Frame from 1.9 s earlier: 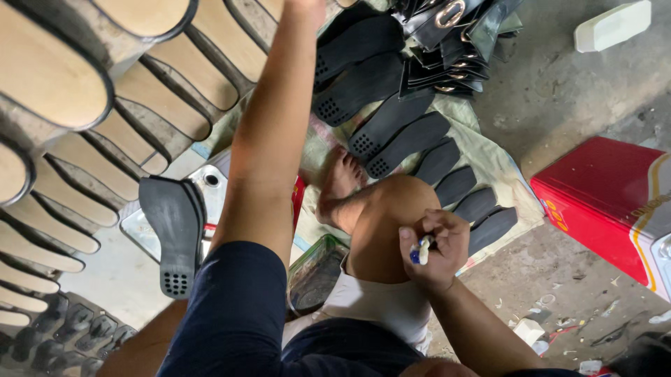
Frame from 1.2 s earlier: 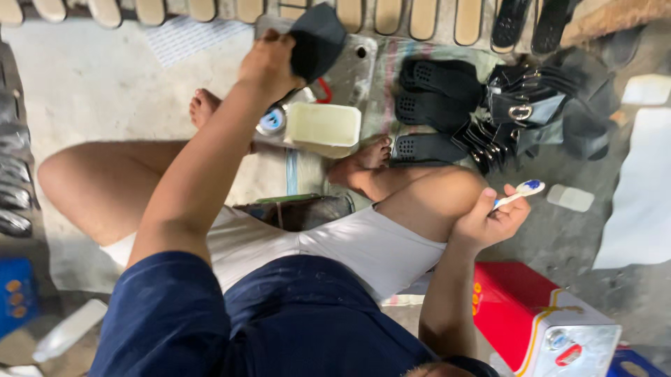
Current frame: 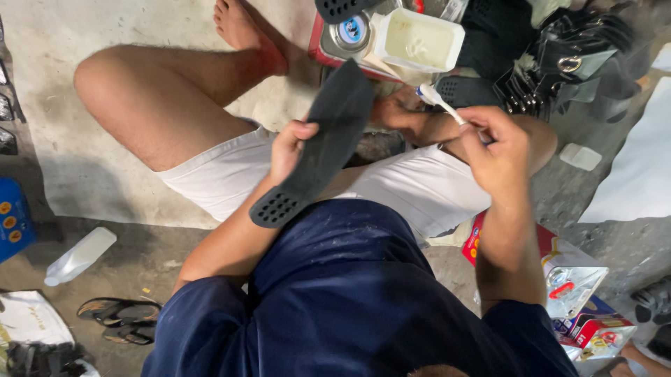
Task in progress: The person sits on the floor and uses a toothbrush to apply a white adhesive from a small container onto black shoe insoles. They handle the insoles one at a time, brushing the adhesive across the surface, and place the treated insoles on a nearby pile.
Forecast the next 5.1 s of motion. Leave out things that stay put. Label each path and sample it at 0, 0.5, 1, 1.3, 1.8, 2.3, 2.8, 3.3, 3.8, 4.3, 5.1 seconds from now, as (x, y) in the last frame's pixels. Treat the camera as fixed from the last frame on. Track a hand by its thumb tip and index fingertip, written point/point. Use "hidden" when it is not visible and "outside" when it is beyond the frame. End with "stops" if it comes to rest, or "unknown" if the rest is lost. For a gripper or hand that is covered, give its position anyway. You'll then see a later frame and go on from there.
white and blue toothbrush: (453, 113) (389, 134) (422, 116) (433, 95) (435, 111) (414, 155) (469, 115) (603, 141) (619, 121) (618, 120) (613, 118)
black insole with perforated heel: (320, 145) (354, 153) (356, 150) (366, 146) (333, 158) (304, 174) (305, 172) (248, 103) (237, 72) (240, 72) (234, 71)
left hand: (305, 115)/(348, 103) (286, 111)/(372, 78) (273, 110)/(376, 82) (271, 108)/(381, 89) (264, 98)/(376, 95) (264, 95)/(366, 89) (294, 88)/(390, 92) (242, 74)/(318, 37) (226, 71)/(294, 28) stops
right hand: (457, 125)/(458, 114) (403, 140)/(403, 131) (429, 128)/(434, 122) (443, 116)/(445, 106) (443, 126)/(445, 111) (425, 159)/(423, 146) (474, 133)/(476, 118) (576, 133)/(577, 145) (593, 122)/(588, 142) (596, 116)/(583, 141) (590, 116)/(579, 136)

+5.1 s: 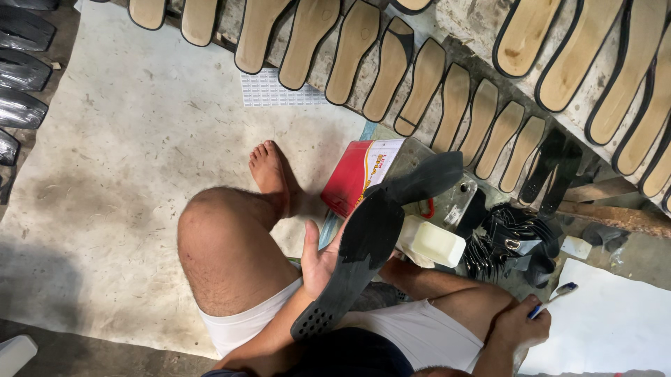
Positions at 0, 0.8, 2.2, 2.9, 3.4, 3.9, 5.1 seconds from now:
white and blue toothbrush: (547, 303) (548, 303) (548, 307) (542, 305) (532, 298) (466, 245) (410, 313)
black insole with perforated heel: (353, 263) (354, 264) (352, 266) (347, 269) (347, 276) (352, 255) (403, 278)
left hand: (306, 223)/(370, 207) (306, 223)/(369, 209) (305, 225)/(367, 213) (296, 229)/(358, 210) (297, 232)/(362, 216) (316, 213)/(376, 215) (346, 236)/(425, 247)
right hand: (535, 298)/(524, 307) (531, 293)/(528, 303) (533, 298)/(523, 303) (528, 297)/(519, 299) (510, 289)/(508, 299) (467, 258)/(471, 252) (418, 313)/(421, 307)

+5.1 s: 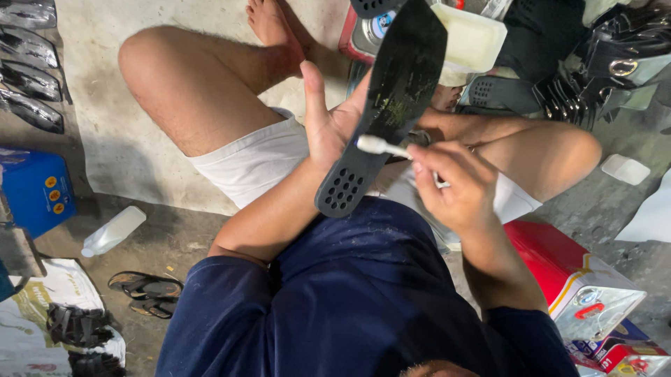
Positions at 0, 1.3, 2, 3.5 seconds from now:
white and blue toothbrush: (407, 154) (443, 122) (480, 55) (398, 162)
black insole with perforated heel: (385, 108) (371, 114) (359, 92) (413, 97)
left hand: (299, 67)/(405, 58) (270, 71)/(385, 63) (285, 78)/(359, 61) (300, 80)/(394, 69)
right hand: (420, 153)/(418, 143) (454, 134)/(454, 124) (493, 72)/(490, 63) (415, 162)/(414, 157)

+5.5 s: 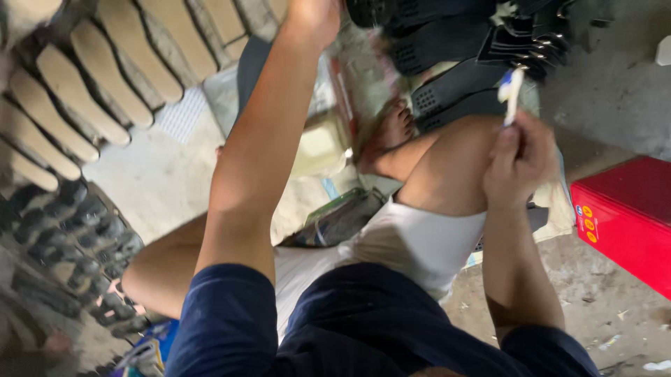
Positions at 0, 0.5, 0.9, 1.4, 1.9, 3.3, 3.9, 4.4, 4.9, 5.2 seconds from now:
white and blue toothbrush: (512, 107) (510, 133) (508, 115) (507, 113) (358, 176) (276, 302) (282, 281) (291, 275) (266, 296) (283, 296)
black insole with perforated heel: (251, 71) (251, 71) (251, 71) (223, 180) outside outside outside outside outside outside
right hand: (515, 124)/(520, 112) (514, 144)/(519, 131) (509, 134)/(513, 119) (503, 139)/(508, 122) (372, 187)/(368, 177) (289, 298)/(277, 296) (298, 285)/(286, 285) (310, 286)/(299, 283) (287, 298)/(271, 297) (300, 293)/(288, 297)

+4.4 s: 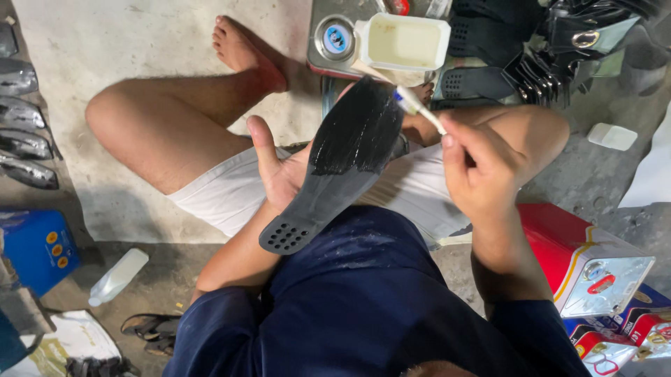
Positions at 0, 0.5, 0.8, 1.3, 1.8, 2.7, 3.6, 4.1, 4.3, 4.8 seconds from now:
white and blue toothbrush: (432, 119) (423, 115) (410, 139) (431, 51) (421, 137) (374, 169) (408, 141) (435, 61) (432, 58) (383, 164)
black insole with perforated heel: (338, 168) (356, 181) (335, 155) (348, 165) (328, 130) (313, 138) (342, 122) (332, 115) (329, 119) (320, 114)
left hand: (244, 119)/(365, 104) (253, 127)/(376, 111) (237, 120)/(349, 90) (297, 135)/(354, 131) (249, 115)/(341, 92) (252, 132)/(344, 78) (239, 112)/(341, 85) (262, 107)/(323, 82) (249, 111)/(328, 83) (256, 111)/(338, 67)
right hand: (446, 140)/(443, 129) (451, 125)/(447, 111) (434, 143)/(430, 136) (448, 67)/(442, 55) (431, 139)/(428, 126) (388, 173)/(385, 166) (422, 149)/(419, 143) (447, 79)/(442, 71) (446, 68)/(441, 61) (399, 161)/(394, 150)

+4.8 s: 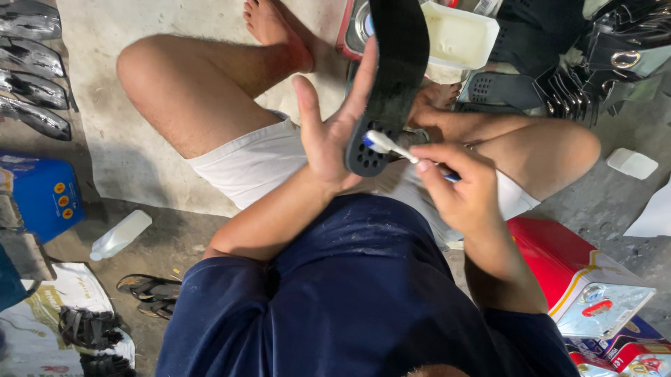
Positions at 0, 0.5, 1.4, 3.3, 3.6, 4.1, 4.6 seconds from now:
white and blue toothbrush: (411, 157) (421, 152) (418, 166) (620, 167) (507, 191) (495, 138) (501, 122)
black insole with perforated heel: (392, 84) (397, 105) (395, 100) hidden hidden hidden hidden
left hand: (291, 84)/(380, 49) (295, 91)/(390, 66) (279, 88)/(388, 61) outside outside (438, 160)/(429, 153) (443, 160)/(433, 154)
right hand: (428, 156)/(425, 144) (429, 158)/(429, 150) (430, 166)/(432, 161) (617, 167)/(606, 160) (499, 179)/(497, 189) (479, 123)/(490, 144) (483, 105)/(492, 128)

